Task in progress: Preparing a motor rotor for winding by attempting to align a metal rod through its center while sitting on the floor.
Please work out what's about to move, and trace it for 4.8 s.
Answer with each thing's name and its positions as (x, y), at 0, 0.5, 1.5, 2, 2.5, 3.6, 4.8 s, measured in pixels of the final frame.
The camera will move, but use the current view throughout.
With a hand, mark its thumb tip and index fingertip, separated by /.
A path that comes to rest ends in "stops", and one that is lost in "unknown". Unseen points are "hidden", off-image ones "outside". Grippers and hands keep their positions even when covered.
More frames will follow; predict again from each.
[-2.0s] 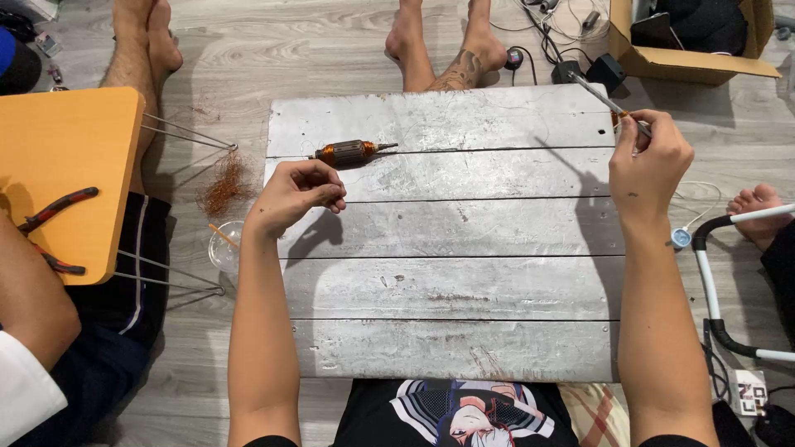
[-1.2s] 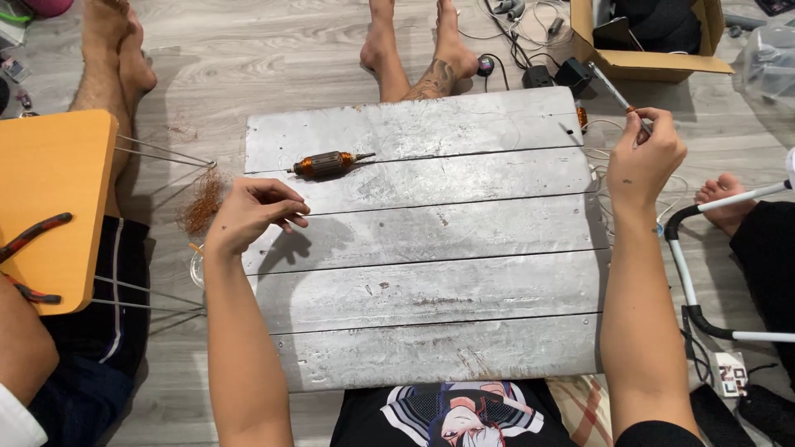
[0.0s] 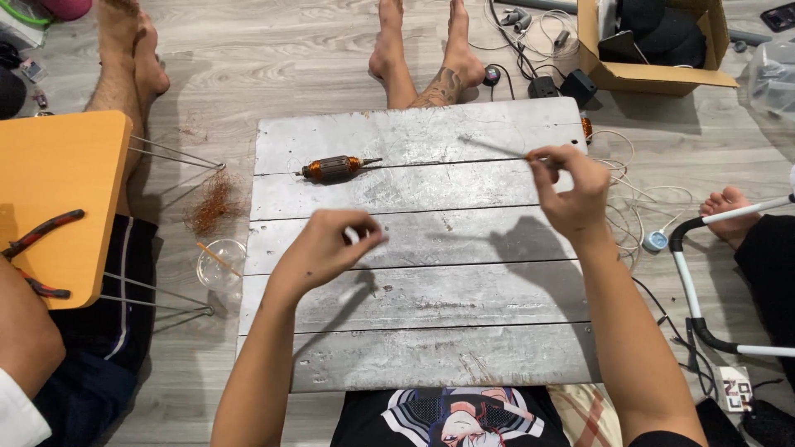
thin metal rod: (524, 156) (449, 216) (478, 183) (493, 205) (492, 172) (395, 191) (386, 204)
thin copper wire: hidden (451, 220) (479, 183) (496, 203) (492, 174) (447, 206) (474, 219)
left hand: (380, 240)/(380, 237) (438, 221)/(440, 217) (404, 214)/(405, 214) (396, 211)/(405, 212) (503, 192)/(518, 163) (395, 187)/(392, 180) (372, 192)/(387, 190)
right hand: (530, 154)/(530, 153) (462, 211)/(459, 207) (489, 181)/(487, 180) (505, 195)/(499, 191) (513, 163)/(527, 100) (462, 209)/(460, 208) (491, 213)/(479, 215)

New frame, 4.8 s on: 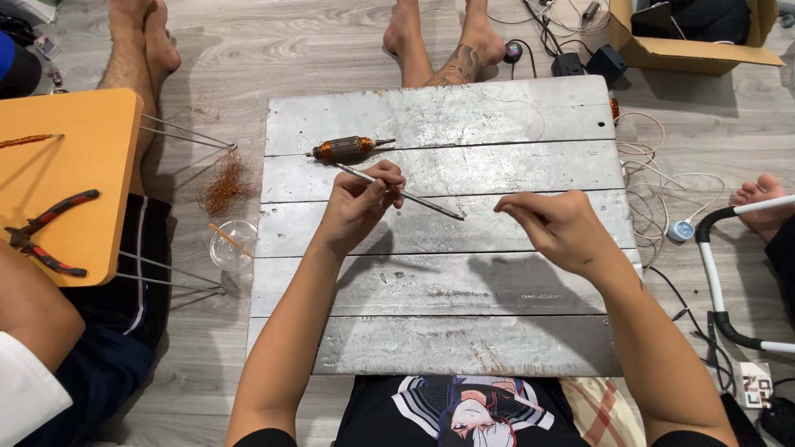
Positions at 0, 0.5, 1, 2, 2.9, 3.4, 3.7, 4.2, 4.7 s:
thin metal rod: (400, 192) (400, 202) (393, 178) (426, 210) (450, 220) (453, 218) (450, 219) (449, 217) (455, 206)
thin copper wire: (492, 209) (497, 193) (485, 203) (428, 211) (450, 220) (453, 219) (450, 219) (449, 217) (455, 208)
left hand: (386, 180)/(402, 177) (380, 179)/(379, 168) (360, 166)/(353, 154) (414, 193)/(414, 177) (439, 223)/(448, 215) (443, 220)/(449, 210) (442, 222)/(448, 214) (446, 217)/(446, 214) (445, 215)/(439, 213)
right hand: (510, 203)/(498, 205) (515, 186)/(504, 190) (496, 201)/(489, 202) (450, 245)/(441, 214) (466, 221)/(460, 217) (465, 222)/(457, 211) (463, 222)/(457, 213) (466, 218)/(459, 218) (466, 208)/(461, 204)

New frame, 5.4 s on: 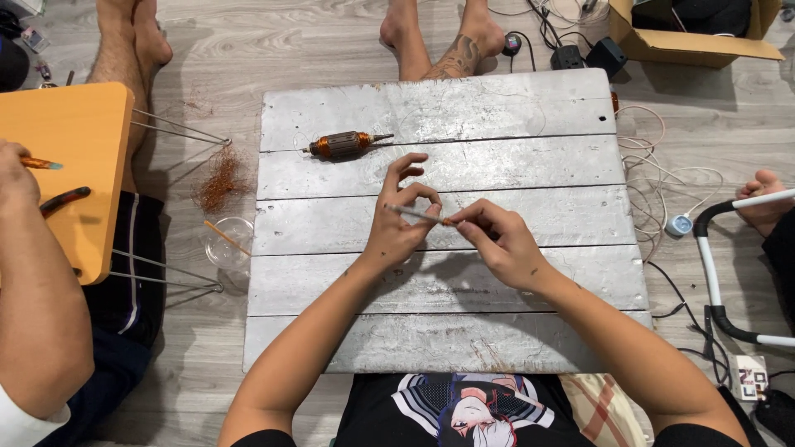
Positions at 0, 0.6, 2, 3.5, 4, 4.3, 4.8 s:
thin metal rod: (443, 221) (434, 260) (458, 201) (452, 212) (447, 195) (443, 191) (455, 254)
thin copper wire: (445, 221) (435, 259) (459, 202) (450, 212) (449, 202) (448, 202) (454, 246)
left hand: (443, 207)/(442, 203) (413, 182)/(414, 182) (447, 219)/(454, 221) (444, 209)/(444, 205) (436, 201)/(442, 213) (432, 199)/(438, 216) (447, 253)/(443, 273)
right hand: (461, 223)/(452, 222) (451, 257)/(441, 260) (473, 212)/(464, 203) (513, 197)/(466, 209) (461, 214)/(458, 209) (463, 213)/(457, 211) (460, 225)/(458, 227)

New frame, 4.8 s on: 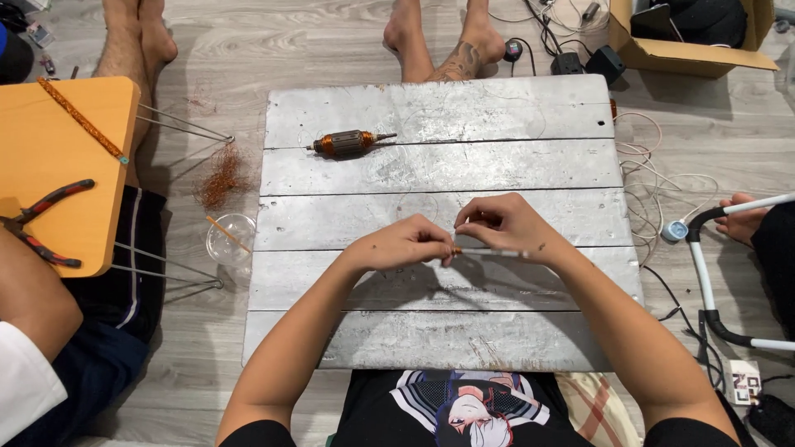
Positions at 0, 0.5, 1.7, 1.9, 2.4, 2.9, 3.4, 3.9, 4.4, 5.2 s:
thin metal rod: (457, 251) (444, 196) (448, 244) (456, 255) (435, 207) (444, 222) (447, 234) (440, 210) (440, 212) (432, 199)
thin copper wire: (456, 243) (444, 208) (448, 238) (455, 242) (443, 222) (447, 222) (448, 231) (444, 221) (446, 218) (437, 221)
left hand: (449, 250)/(445, 270) (432, 207)/(437, 221) (435, 238)/(437, 261) (442, 253)/(438, 272) (426, 211)/(425, 233) (436, 227)/(440, 243) (437, 231)/(443, 250) (434, 219)/(433, 232) (429, 215)/(434, 232) (420, 208)/(420, 227)
right hand: (462, 223)/(460, 225) (455, 225)/(454, 220) (456, 225)/(454, 224) (460, 212)/(461, 209) (454, 238)/(451, 236) (461, 220)/(460, 215) (453, 228)/(454, 223) (456, 231)/(453, 227) (456, 223)/(452, 221) (451, 245)/(453, 244)

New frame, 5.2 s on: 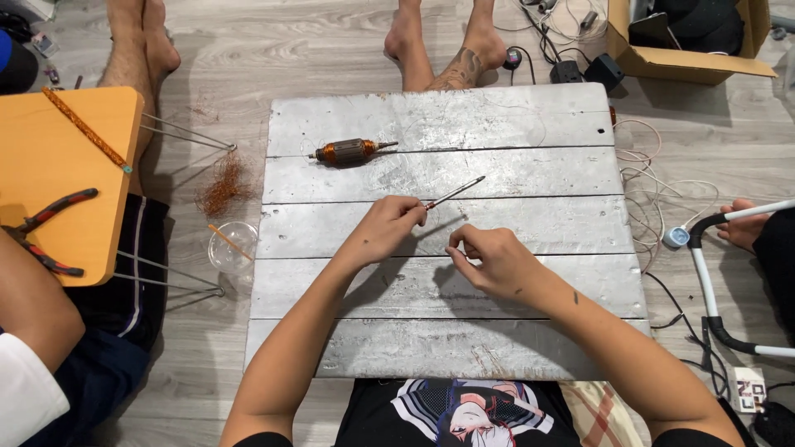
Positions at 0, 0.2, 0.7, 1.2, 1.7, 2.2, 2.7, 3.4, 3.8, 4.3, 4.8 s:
thin metal rod: (434, 204) (435, 208) (445, 233) (439, 216) (449, 253) (439, 206) (452, 262) (456, 238) (452, 238) (442, 216) (449, 236)
thin copper wire: (439, 226) (441, 225) (447, 234) (441, 229) (450, 244) (442, 222) (453, 250) (456, 238) (455, 237) (447, 225) (451, 235)
left hand: (422, 212)/(422, 231) (418, 216)/(416, 232) (430, 238)/(433, 256) (428, 220)/(423, 240) (440, 254)/(438, 272) (427, 210)/(427, 232) (444, 263)/(439, 284) (447, 236)/(450, 258) (447, 240)/(448, 256) (434, 219)/(440, 238) (438, 238)/(442, 256)
right hand: (453, 250)/(454, 248) (451, 246)/(451, 244) (455, 238)/(448, 234) (448, 246)/(447, 250) (457, 228)/(458, 227) (453, 238)/(447, 235) (462, 226)/(458, 226) (463, 233)/(460, 234) (468, 232)/(460, 229) (453, 237)/(452, 237) (457, 230)/(456, 230)

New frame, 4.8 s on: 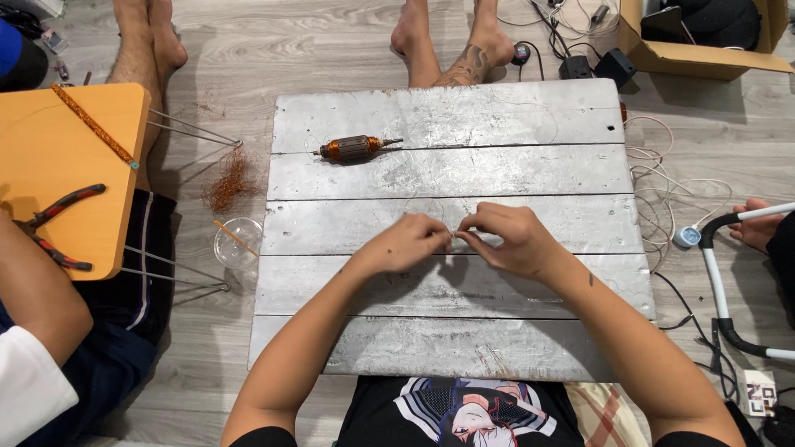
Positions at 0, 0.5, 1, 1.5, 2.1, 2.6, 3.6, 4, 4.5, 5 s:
thin metal rod: (453, 235) (445, 208) (455, 240) (442, 208) (449, 217) (443, 224) (437, 208) (455, 267) (448, 232) (440, 213)
thin copper wire: (455, 233) (449, 221) (456, 236) (449, 221) (453, 228) (446, 228) (440, 224) (455, 254) (448, 234) (444, 228)
left hand: (442, 237)/(446, 255) (434, 211)/(439, 232) (449, 244)/(448, 262) (432, 212)/(434, 232) (445, 228)/(447, 248) (430, 224)/(435, 244) (419, 217)/(429, 234) (444, 265)/(447, 286) (443, 235)/(451, 248) (426, 218)/(431, 238)
right hand: (461, 229)/(460, 229) (458, 237)/(454, 233) (468, 229)/(463, 227) (465, 238)/(466, 239) (466, 235)/(463, 234) (455, 240)/(460, 245) (451, 243)/(449, 242) (456, 232)/(459, 230) (456, 242)/(452, 239) (455, 242)/(447, 238)

